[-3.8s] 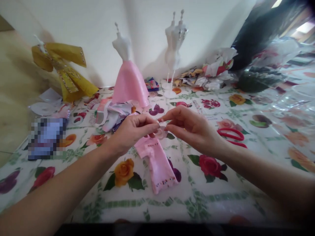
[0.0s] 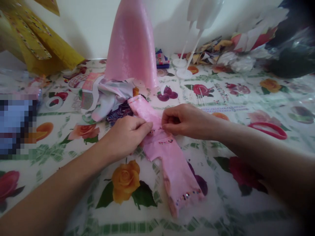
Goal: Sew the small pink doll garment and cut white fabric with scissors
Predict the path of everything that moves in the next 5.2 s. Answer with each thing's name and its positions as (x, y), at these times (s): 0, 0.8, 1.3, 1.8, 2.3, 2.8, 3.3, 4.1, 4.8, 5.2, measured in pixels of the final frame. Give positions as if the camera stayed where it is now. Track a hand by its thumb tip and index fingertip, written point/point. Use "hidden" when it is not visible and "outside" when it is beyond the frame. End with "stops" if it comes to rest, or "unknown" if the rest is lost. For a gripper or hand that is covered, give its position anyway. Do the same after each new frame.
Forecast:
short rhinestone strip: (157, 129) (158, 129) (159, 129) (157, 129) (153, 129) (152, 130) (151, 131) (150, 132) stops
left hand: (153, 125)/(145, 141) (154, 127)/(144, 141) (154, 127)/(146, 141) (154, 127)/(146, 141) (152, 126)/(145, 141) (151, 131)/(140, 147) (148, 134)/(146, 145) (146, 133)/(147, 141) (145, 134)/(144, 144) (145, 134)/(148, 138)
right hand: (169, 128)/(167, 130) (168, 127)/(168, 129) (168, 128)/(169, 127) (162, 126)/(170, 124) (159, 126)/(157, 130) (159, 128)/(157, 129) (156, 129)/(156, 131) (157, 131)/(156, 131) (158, 133)/(152, 137) (159, 133)/(151, 137)

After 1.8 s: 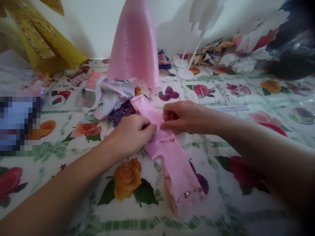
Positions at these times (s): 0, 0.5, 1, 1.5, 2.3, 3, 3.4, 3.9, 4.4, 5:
short rhinestone strip: (159, 128) (155, 128) (153, 129) (152, 130) (152, 131) (150, 133) (150, 132) (159, 130) (158, 130) (155, 128)
left hand: (156, 126)/(148, 140) (154, 125)/(147, 140) (153, 130)/(142, 145) (150, 133)/(147, 143) (148, 132)/(149, 140) (147, 133)/(146, 143) (147, 132)/(149, 137) (151, 130)/(147, 139) (151, 131)/(142, 137) (151, 127)/(139, 135)
right hand: (163, 125)/(171, 123) (160, 125)/(159, 129) (160, 127)/(159, 128) (157, 128)/(158, 130) (159, 130)/(157, 130) (160, 132)/(154, 135) (161, 132)/(152, 136) (165, 119)/(169, 122) (162, 124)/(171, 125) (159, 123)/(172, 125)

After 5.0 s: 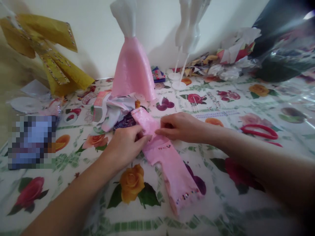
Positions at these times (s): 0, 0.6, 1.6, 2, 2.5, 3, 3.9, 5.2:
short rhinestone strip: (154, 136) (154, 138) (155, 138) (158, 138) (153, 140) (155, 140) (156, 139) (152, 143)
left hand: (150, 135)/(141, 143) (150, 136)/(138, 144) (150, 139)/(137, 146) (153, 139)/(140, 146) (148, 141)/(135, 148) (148, 141)/(136, 149) (152, 139)/(141, 146) (148, 144)/(135, 149)
right hand: (157, 131)/(169, 133) (158, 131)/(170, 133) (158, 131)/(169, 133) (161, 129)/(172, 134) (156, 134)/(170, 133) (160, 133)/(170, 132) (155, 136)/(168, 132) (152, 138)/(166, 132)

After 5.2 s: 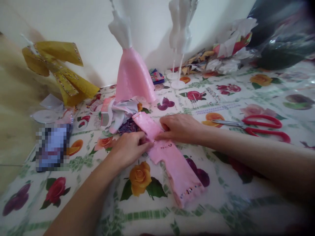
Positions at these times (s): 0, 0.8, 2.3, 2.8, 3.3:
small pink doll garment: (165, 151) (165, 151) (172, 145) (175, 145) (175, 144)
short rhinestone strip: (155, 141) (163, 138) stops
left hand: (152, 143)/(141, 148) (155, 142)/(140, 146) (155, 143)/(147, 152) (166, 158)/(166, 162) (175, 173)/(182, 166)
right hand: (155, 137)/(168, 130) (160, 133)/(172, 130) (208, 163)/(209, 173) unknown

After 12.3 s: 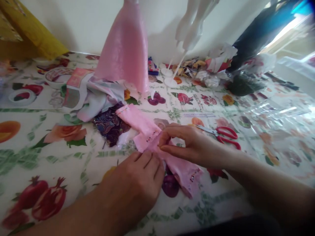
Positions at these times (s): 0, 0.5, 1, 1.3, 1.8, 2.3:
left hand: (156, 174)/(162, 164) (153, 177)/(160, 165) (157, 176)/(160, 163) (156, 177)/(161, 164) (153, 178)/(159, 164) (163, 186)/(165, 168)
right hand: (163, 146)/(164, 149) (158, 145)/(159, 147) (157, 143)/(160, 143) (161, 141)/(158, 145) (164, 147)/(165, 151) (174, 168)/(163, 163)

